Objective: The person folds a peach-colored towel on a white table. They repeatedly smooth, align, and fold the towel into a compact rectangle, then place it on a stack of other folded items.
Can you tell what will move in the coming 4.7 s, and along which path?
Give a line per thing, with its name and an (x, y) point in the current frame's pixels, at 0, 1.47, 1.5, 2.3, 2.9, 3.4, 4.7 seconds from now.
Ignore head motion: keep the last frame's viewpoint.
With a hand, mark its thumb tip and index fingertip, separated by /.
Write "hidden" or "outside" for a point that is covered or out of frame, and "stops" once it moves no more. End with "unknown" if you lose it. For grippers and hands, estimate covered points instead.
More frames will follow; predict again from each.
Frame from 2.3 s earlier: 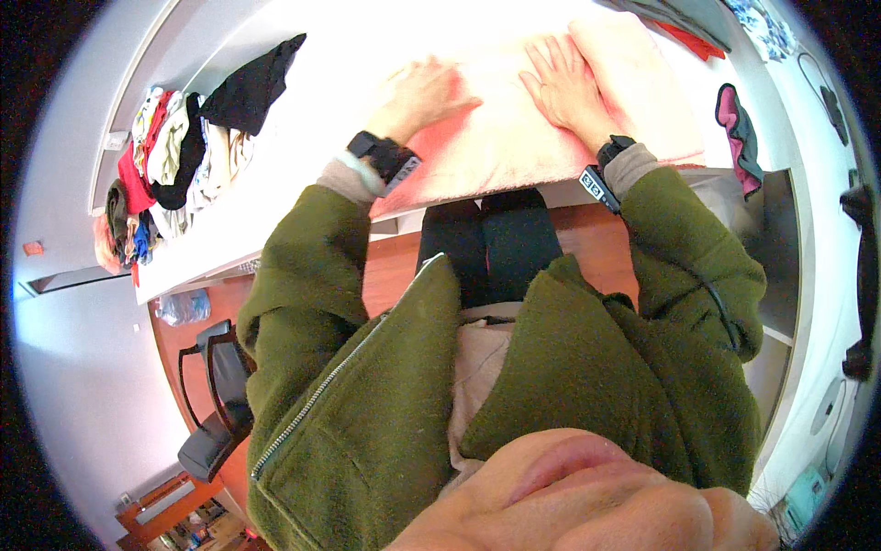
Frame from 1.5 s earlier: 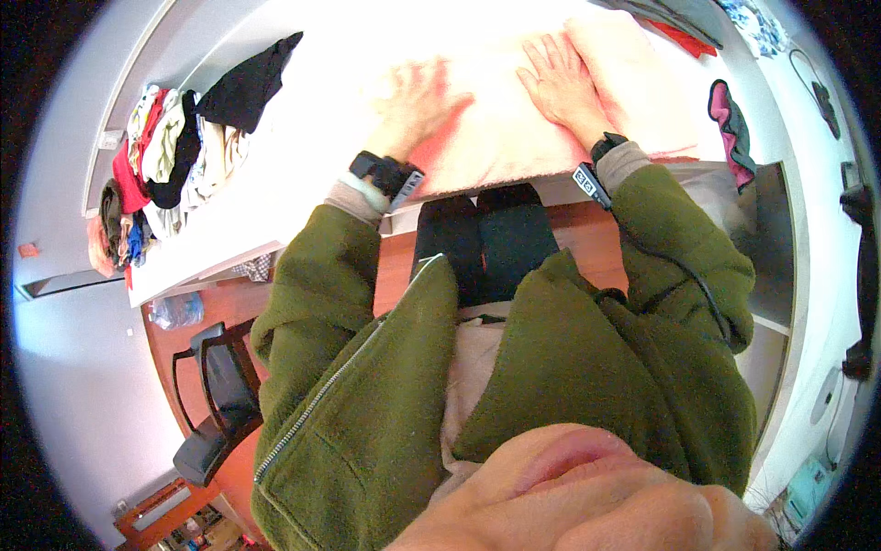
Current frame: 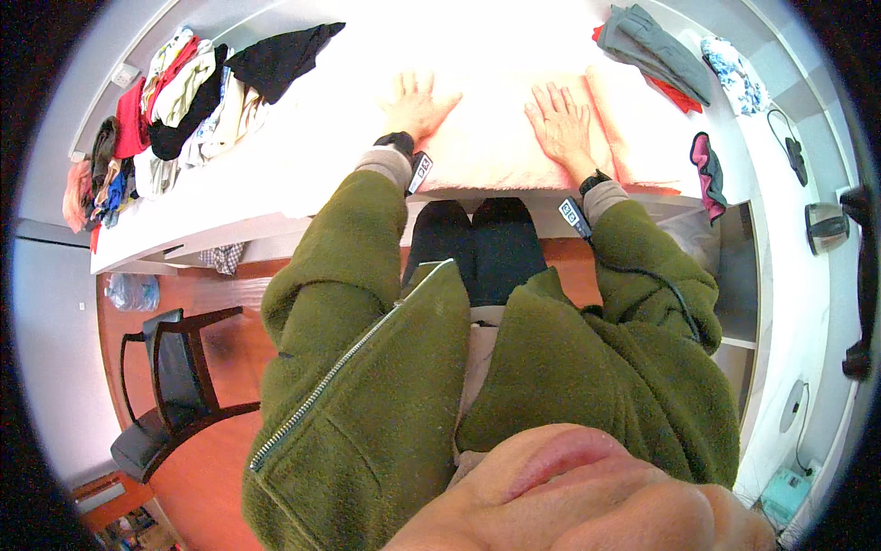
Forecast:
peach towel: (485, 131) (485, 131) (485, 131) (485, 131) (411, 160) (434, 138) (515, 140)
left hand: (446, 98)/(451, 81) (354, 177)/(339, 152) (348, 183)/(332, 161) (321, 210)/(316, 219) (321, 211)/(313, 209) (352, 195)/(338, 188) (422, 113)/(432, 98)
right hand: (527, 111)/(538, 88) (487, 105)/(490, 96) (469, 103)/(471, 95) (351, 95)/(342, 80) (344, 109)/(330, 100) (355, 66)/(338, 65) (422, 204)/(405, 158)

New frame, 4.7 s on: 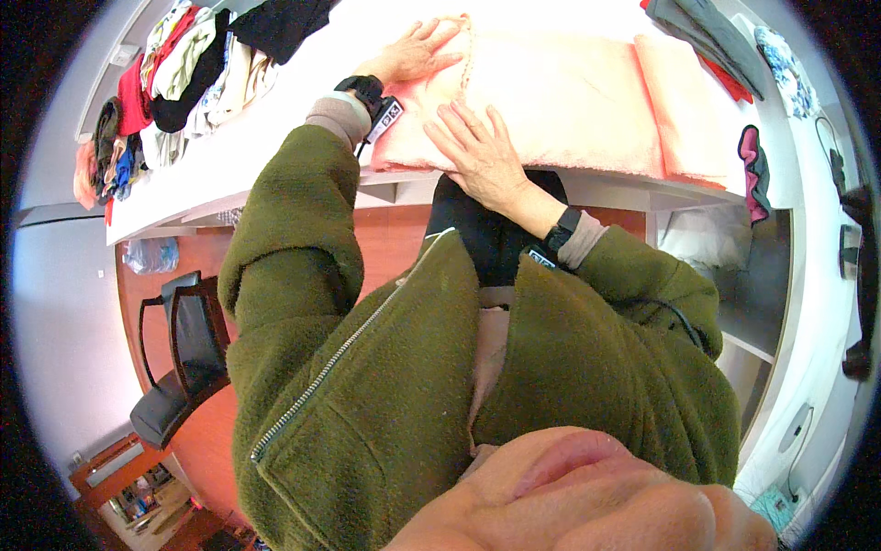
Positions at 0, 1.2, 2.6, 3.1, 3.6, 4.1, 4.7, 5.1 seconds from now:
peach towel: (551, 103) (484, 113) (609, 98) (602, 103) (576, 114) (617, 112) stops
left hand: (448, 70)/(460, 53) (419, 162)/(375, 140) (549, 119)/(550, 74) (516, 135)/(502, 111) (517, 157)/(509, 147) (537, 159)/(535, 123) (565, 127)/(568, 82) (560, 130)/(565, 84)
right hand: (448, 172)/(429, 123) (404, 49)/(394, 48) (571, 132)/(581, 94) (570, 127)/(569, 90) (503, 63)/(494, 39) (532, 78)/(531, 39) (556, 136)/(565, 98) (652, 117)/(673, 89)

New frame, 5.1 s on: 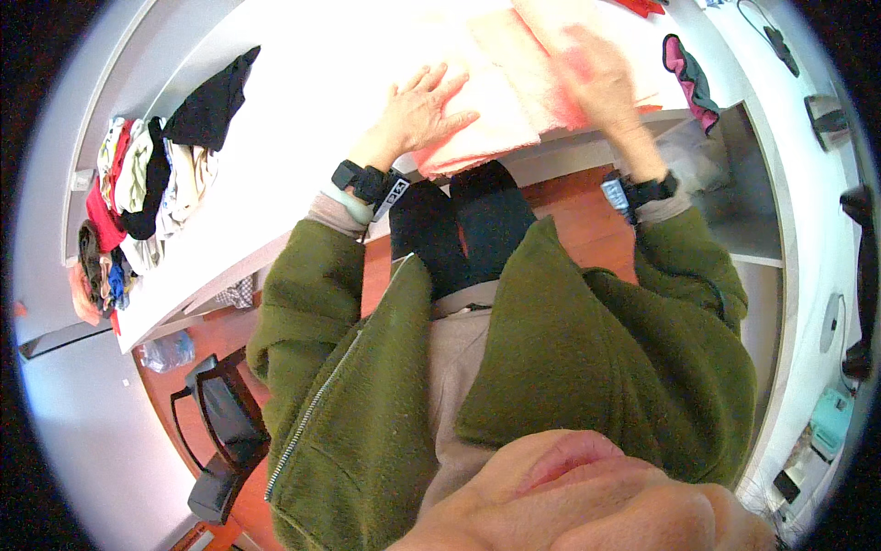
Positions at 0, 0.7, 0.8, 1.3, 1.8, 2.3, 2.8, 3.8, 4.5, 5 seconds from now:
peach towel: (523, 80) (538, 76) (538, 71) (498, 73) (442, 66) (438, 101) (446, 103) (433, 104) (431, 106) (536, 63)
left hand: (474, 119)/(464, 74) (476, 118)/(497, 64) (478, 118)/(497, 62) (451, 118)/(450, 67) (432, 121)/(413, 78) (360, 110)/(368, 116) (380, 100)/(375, 99) (427, 101)/(400, 64) (374, 110)/(338, 109) (448, 31)/(428, 27)
right hand: (555, 70)/(564, 33) (596, 32)/(601, 17) (586, 17)/outside (436, 101)/(421, 64) (452, 128)/(428, 85) (518, 91)/(504, 47) (509, 76)/(522, 72) (437, 99)/(432, 60) (487, 86)/(532, 54) (605, 58)/(602, 49)

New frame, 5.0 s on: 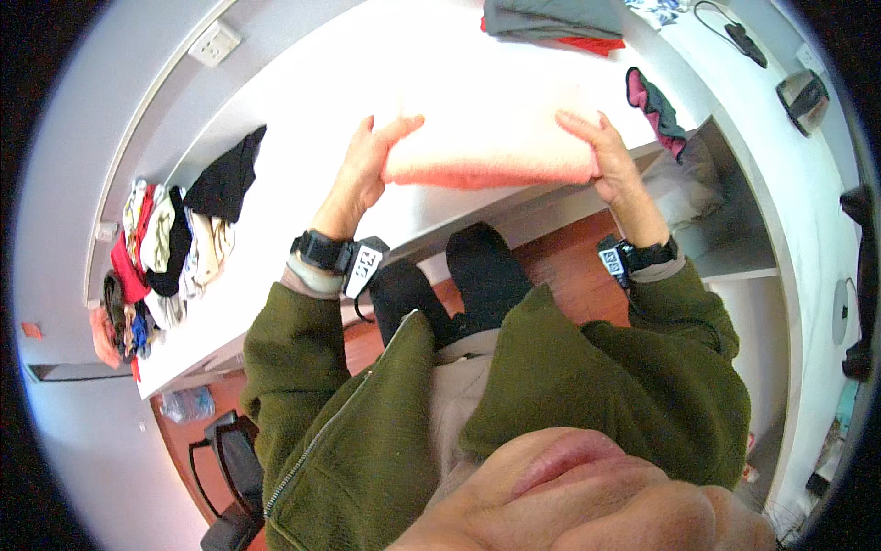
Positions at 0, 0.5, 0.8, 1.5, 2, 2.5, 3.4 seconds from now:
peach towel: (491, 135) outside outside (691, 11) stops
black garment: (226, 179) (226, 179) (226, 179) (226, 179) (268, 130) (315, 125) (536, 165)
left hand: (417, 114)/(404, 109) (453, 14)/(414, 12) (428, 109)/(406, 104) (389, 145)/(368, 130) (306, 143)/(278, 136) (351, 159)/(346, 166) (570, 267)/(554, 266)
right hand: (560, 113)/(562, 103) outside (567, 15)/outside (555, 48)/(552, 14) (591, 219)/(573, 160) unknown

